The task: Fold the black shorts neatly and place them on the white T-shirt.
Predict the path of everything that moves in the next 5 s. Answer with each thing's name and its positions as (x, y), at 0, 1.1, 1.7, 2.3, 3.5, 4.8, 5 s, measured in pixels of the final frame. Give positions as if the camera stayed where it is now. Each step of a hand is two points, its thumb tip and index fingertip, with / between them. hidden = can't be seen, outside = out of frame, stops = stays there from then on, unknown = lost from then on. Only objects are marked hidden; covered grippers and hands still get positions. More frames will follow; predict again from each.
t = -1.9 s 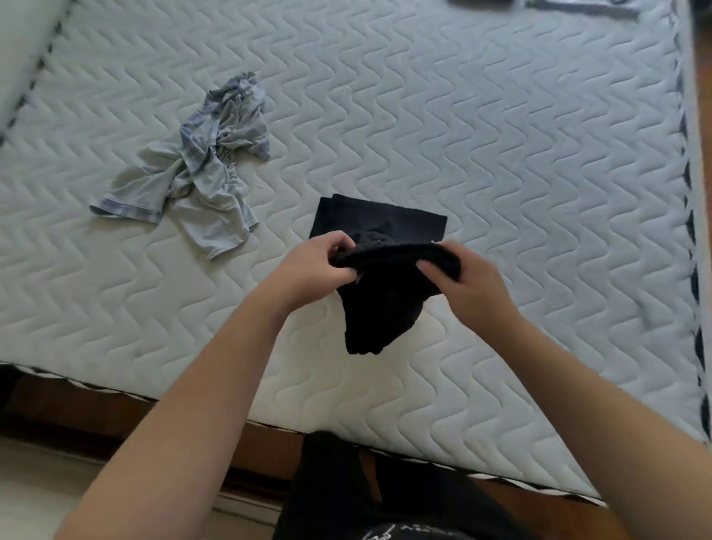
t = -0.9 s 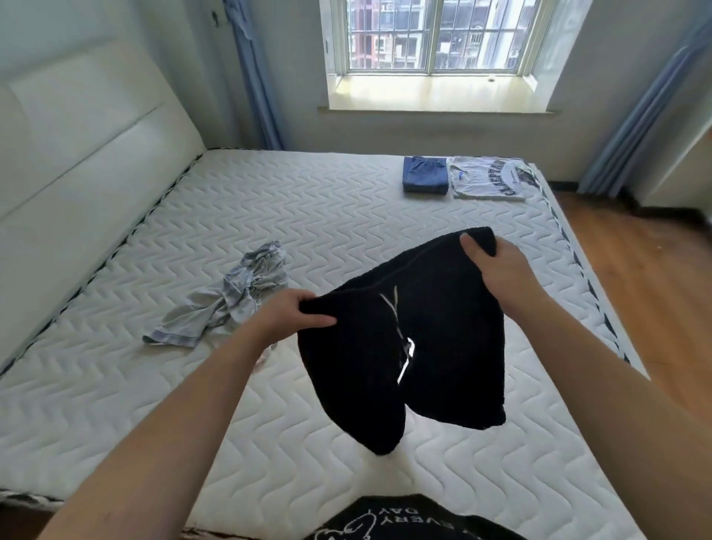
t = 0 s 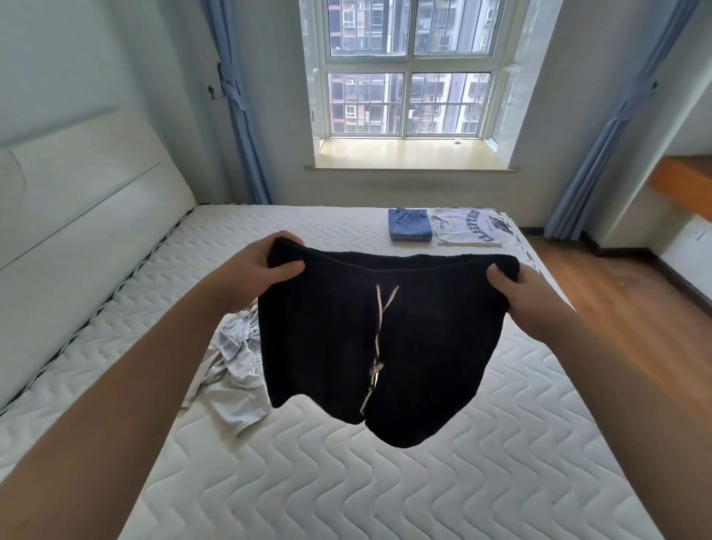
black shorts: (384, 340) (393, 368) (374, 355) (383, 371) (412, 378) (438, 354) (446, 366)
left hand: (303, 265)/(304, 254) (380, 284)/(383, 292) (365, 296)/(370, 280) (348, 301)/(357, 281) (396, 333)/(402, 283) (404, 312)/(410, 285) (390, 332)/(388, 307)
right hand: (482, 263)/(469, 266) (409, 284)/(381, 283) (421, 281)/(392, 278) (414, 300)/(415, 285) (401, 311)/(413, 297) (530, 356)/(528, 365) (554, 356)/(551, 365)

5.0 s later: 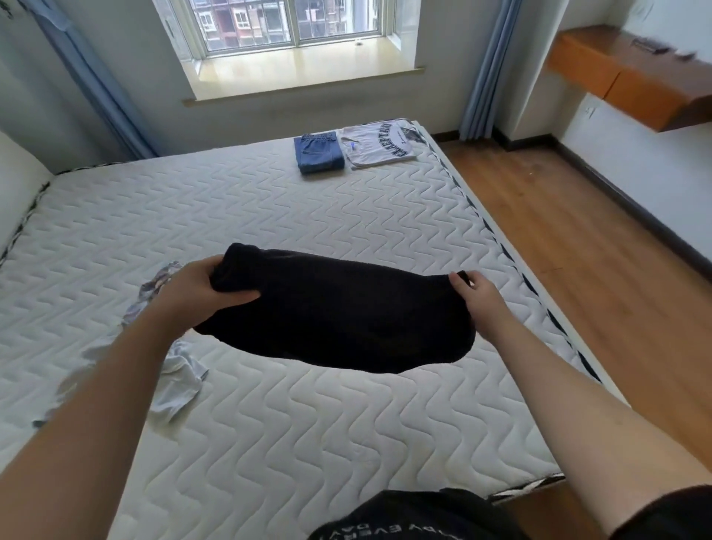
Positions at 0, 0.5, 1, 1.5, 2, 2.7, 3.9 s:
black shorts: (339, 312) (366, 365) (402, 430) (366, 453) (297, 442) (293, 422) (320, 424)
left hand: (261, 296)/(254, 267) (283, 372)/(281, 355) (322, 450)/(312, 441) (291, 506)/(280, 503) (214, 482)/(205, 479) (263, 424)/(264, 414) (309, 368)/(314, 361)
right hand: (448, 272)/(448, 280) (471, 337)/(465, 321) (478, 382)/(470, 376) (412, 377)/(401, 378) (333, 362)/(326, 360) (353, 371)/(349, 369) (368, 385)/(375, 375)

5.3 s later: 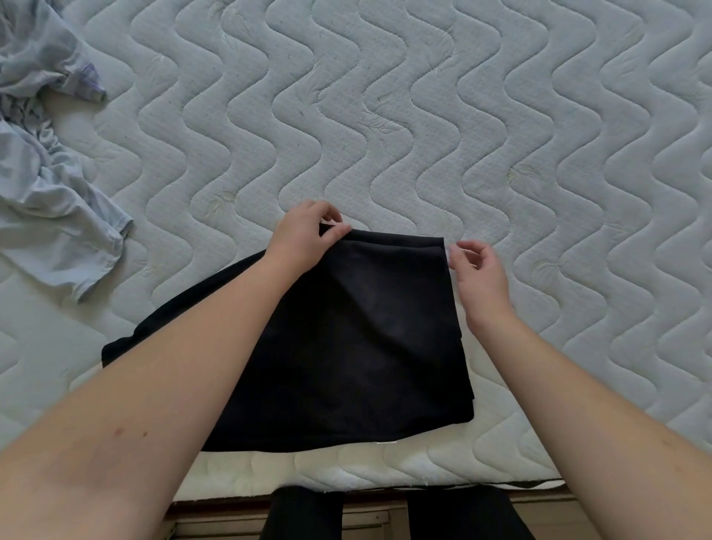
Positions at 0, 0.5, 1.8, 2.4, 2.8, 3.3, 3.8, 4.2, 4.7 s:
black shorts: (328, 345) (329, 341) (306, 380) (290, 376) (283, 379) (296, 375) (299, 374) (405, 348) (425, 362)
left hand: (347, 225)/(338, 223) (327, 231)/(311, 224) (318, 327)/(331, 300) (336, 390)/(336, 352) (347, 342)/(336, 305) (325, 363)/(303, 320) (348, 397)/(342, 355) (443, 374)/(446, 334) (450, 373)/(450, 339)
right hand: (450, 247)/(456, 244) (424, 250)/(430, 246) (446, 297)/(425, 286) (439, 377)/(434, 336) (381, 336)/(376, 301) (450, 333)/(479, 305) (446, 330)/(461, 327) (568, 315)/(580, 315) (568, 345)/(584, 340)

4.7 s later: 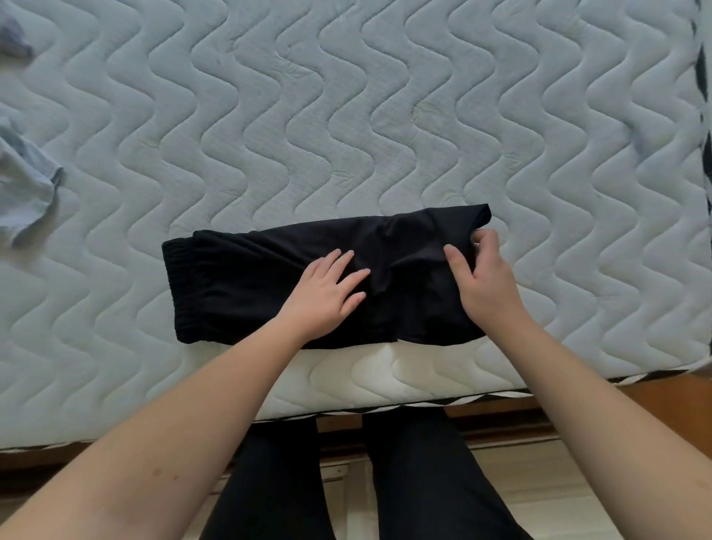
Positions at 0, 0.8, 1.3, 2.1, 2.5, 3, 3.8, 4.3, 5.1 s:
black shorts: (332, 281) (249, 290) (194, 287) (246, 293) (221, 274) (218, 189) (264, 239) (260, 235) (268, 236)
left hand: (361, 294)/(365, 267) (242, 280)/(246, 249) (125, 258)/(136, 246) (189, 258)/(190, 256) (154, 275)/(156, 243) (129, 226)/(145, 199) (211, 226)/(193, 215) (235, 230)/(228, 190) (217, 247)/(176, 228)
right hand: (447, 249)/(462, 244) (220, 257)/(241, 245) (153, 264)/(177, 254) (287, 235)/(326, 222) (283, 227)/(291, 211) (332, 207)/(317, 187) (270, 231)/(274, 191) (278, 217)/(281, 181) (332, 209)/(346, 206)

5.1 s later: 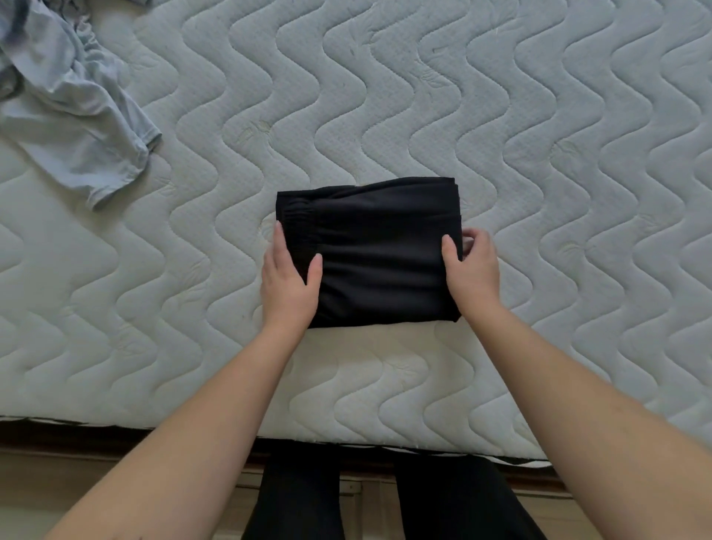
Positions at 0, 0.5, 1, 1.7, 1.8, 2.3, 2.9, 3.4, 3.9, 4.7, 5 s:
black shorts: (370, 253) (371, 256) (513, 360) hidden hidden outside outside outside outside outside outside
left hand: (317, 255)/(276, 225) (327, 260)/(303, 238) (414, 360)/(360, 279) unknown
right hand: (445, 238)/(456, 236) (425, 251)/(449, 224) (621, 354)/(685, 280) unknown

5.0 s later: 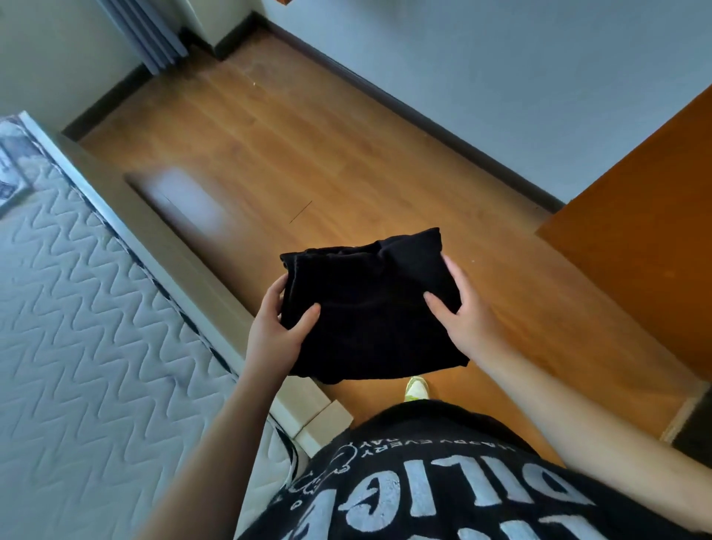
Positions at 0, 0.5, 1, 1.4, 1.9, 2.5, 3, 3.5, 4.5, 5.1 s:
black shorts: (370, 310) (279, 241) (164, 143) (137, 51) (52, 22) outside outside outside outside outside
left hand: (318, 306)/(295, 273) (229, 247)/(204, 227) (113, 151)/(84, 138) (87, 58)/(60, 49) (8, 33)/outside outside outside outside outside outside
right hand: (425, 293)/(439, 252) (321, 213)/(324, 174) (201, 113)/(196, 77) (169, 24)/outside outside outside outside outside outside outside

